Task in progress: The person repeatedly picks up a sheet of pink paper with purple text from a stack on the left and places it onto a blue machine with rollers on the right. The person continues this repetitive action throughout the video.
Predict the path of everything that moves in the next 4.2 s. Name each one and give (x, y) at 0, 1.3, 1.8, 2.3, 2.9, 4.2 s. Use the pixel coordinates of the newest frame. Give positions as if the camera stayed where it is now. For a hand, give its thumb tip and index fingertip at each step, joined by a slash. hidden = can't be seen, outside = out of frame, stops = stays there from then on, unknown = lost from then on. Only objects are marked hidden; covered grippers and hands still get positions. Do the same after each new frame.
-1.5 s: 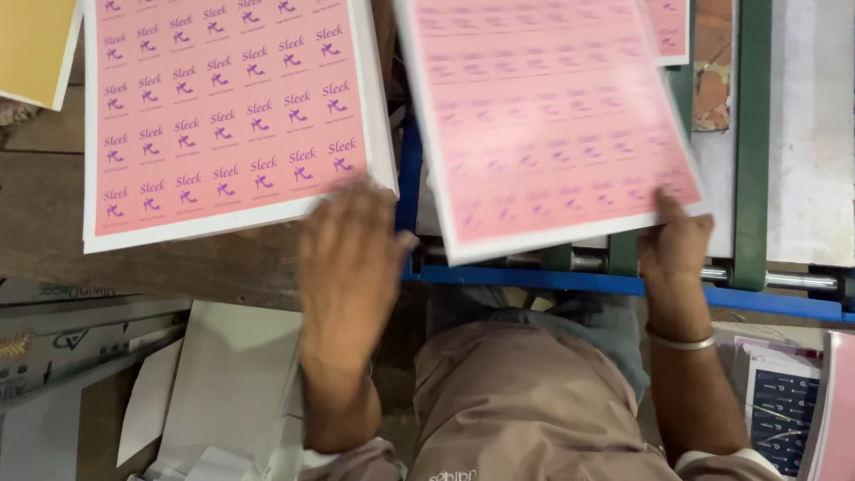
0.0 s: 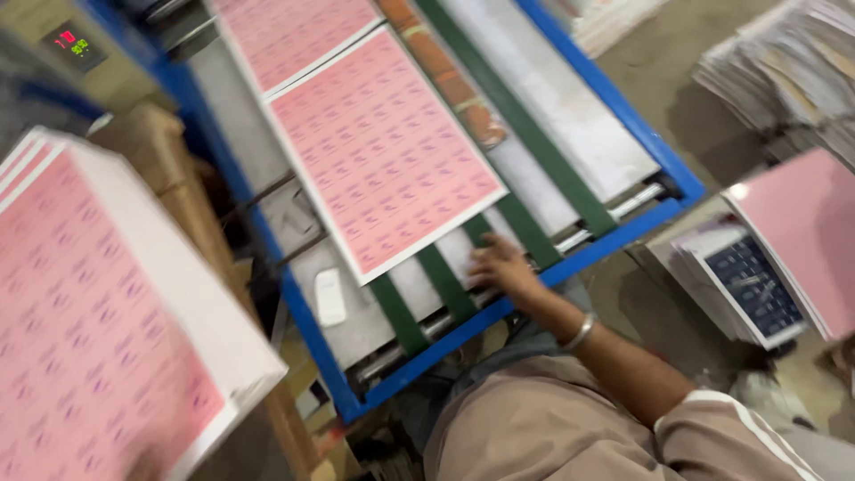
pink printed sheet: (87, 334) (470, 171) (438, 174) (362, 202) stops
pink printed sheet: hidden (125, 258) (125, 258) (125, 258) (78, 399) (429, 164)
left hand: (280, 397)/(259, 374) (369, 446)/(345, 421) (347, 445)/(316, 413) (281, 456)/(228, 425) (235, 428)/(223, 412) (235, 419)/(217, 399)
right hand: (480, 248)/(481, 234) (568, 250)/(567, 246) (531, 232)/(531, 223) (539, 223)/(536, 218) (507, 260)/(499, 253) (538, 214)/(553, 196)

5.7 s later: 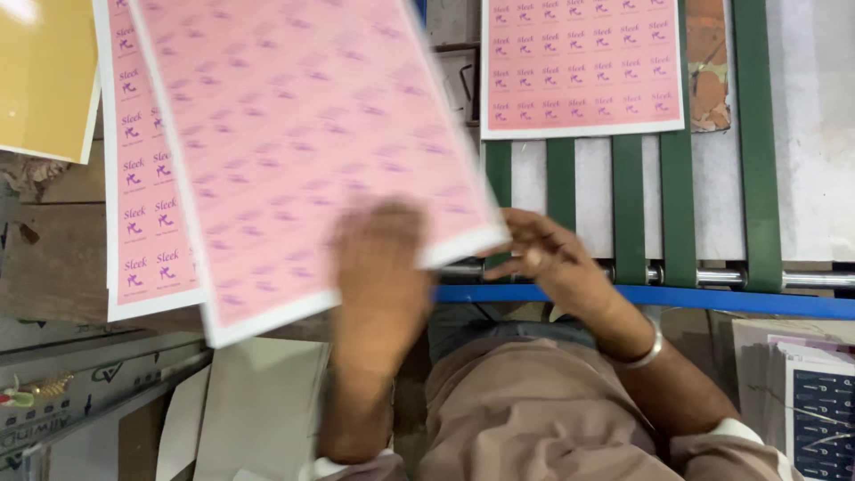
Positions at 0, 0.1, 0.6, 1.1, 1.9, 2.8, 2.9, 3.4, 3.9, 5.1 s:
pink printed sheet: (314, 140) (365, 142) (600, 89) (591, 148) (463, 78) (463, 78) (463, 78) (463, 78) hidden hidden
pink printed sheet: (147, 187) (147, 187) (228, 137) (241, 126) (203, 178) (601, 109) (612, 125) (592, 177) (595, 125) (578, 8)
pink printed sheet: hidden hidden hidden hidden (350, 169) (350, 169) (224, 155) (242, 125) (243, 130) (394, 133)
left hand: (417, 263)/(412, 212) (484, 270)/(468, 220) (336, 236)/(332, 207) (333, 226)/(331, 203) (311, 227)/(302, 189) (357, 192)/(333, 164) (343, 182)/(318, 160) (351, 211)/(330, 187) (342, 217)/(332, 197) (499, 296)/(478, 240)
right hand: (524, 254)/(502, 221) (521, 239)/(496, 212) (700, 189)/(725, 170) (680, 269)/(692, 251) (650, 231)/(643, 221) (694, 202)/(705, 182) (702, 221)/(721, 209) (672, 298)/(673, 289) (670, 227)/(682, 216) (557, 215)/(557, 188)

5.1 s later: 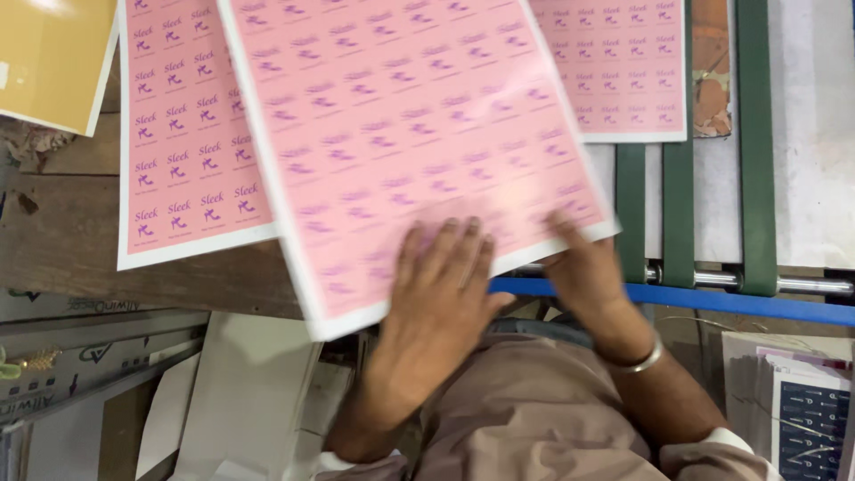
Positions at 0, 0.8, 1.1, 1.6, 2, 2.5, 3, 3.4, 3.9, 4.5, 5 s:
pink printed sheet: (407, 134) (592, 180) (592, 164) (597, 112) (592, 76) (592, 76) (592, 76) (592, 76) (592, 76) hidden hidden
pink printed sheet: (187, 127) (241, 120) (244, 117) (248, 116) (220, 106) (373, 144) (612, 107) (592, 176) (592, 130) (599, 66) (599, 66)
pink printed sheet: hidden hidden hidden hidden (326, 163) (326, 163) (238, 118) (259, 110) (257, 121) (240, 111) (392, 133)
left hand: (505, 298)/(484, 242) (342, 217)/(338, 197) (355, 233)/(343, 203) (361, 246)/(345, 211) (257, 205)/(244, 183) (502, 299)/(482, 242) (354, 213)/(350, 186) (345, 223)/(333, 192) (350, 233)/(337, 207) (292, 229)/(288, 189) (504, 293)/(482, 232)
right hand: (559, 219)/(558, 192) (660, 297)/(665, 287) (655, 274)/(662, 265) (653, 222)/(644, 217) (632, 246)/(626, 233) (543, 223)/(538, 197) (696, 215)/(713, 203) (664, 295)/(669, 285) (656, 232)/(661, 223) (637, 248)/(629, 237) (557, 218)/(552, 189)

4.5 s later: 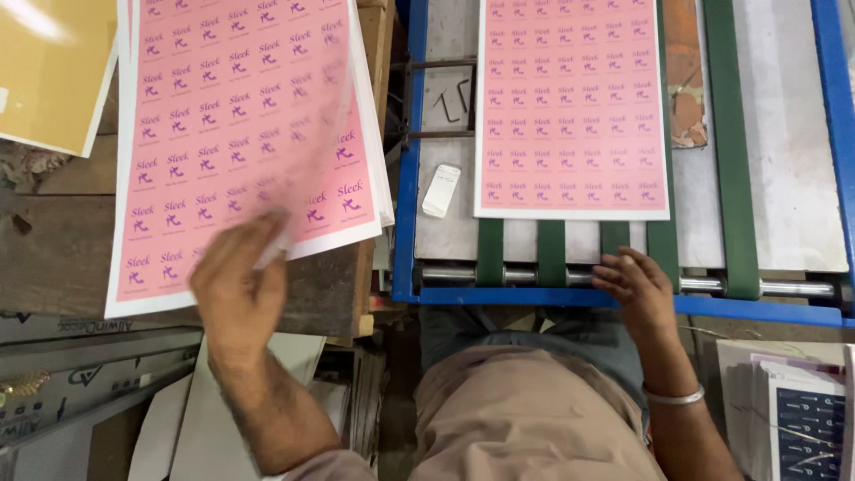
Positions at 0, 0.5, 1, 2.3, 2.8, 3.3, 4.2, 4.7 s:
pink printed sheet: (234, 134) (375, 156) (597, 141) (580, 132) stops
pink printed sheet: (341, 194) (341, 194) (247, 131) (250, 141) (229, 140) (415, 130) (583, 187) (576, 138)
pink printed sheet: hidden hidden hidden hidden (335, 183) (335, 183) (249, 132) (253, 131)
left hand: (285, 246)/(281, 207) (494, 307)/(471, 247) (341, 229)/(338, 206) (328, 246)/(325, 214) (274, 221)/(266, 195) (464, 302)/(440, 250) (341, 230)/(333, 206) (337, 234)/(335, 213)
right hand: (628, 260)/(620, 249) (545, 232)/(541, 203) (691, 232)/(704, 218) (651, 262)/(643, 255) (598, 265)/(586, 248) (572, 226)/(571, 198) (653, 301)/(656, 290) (644, 233)/(647, 225)

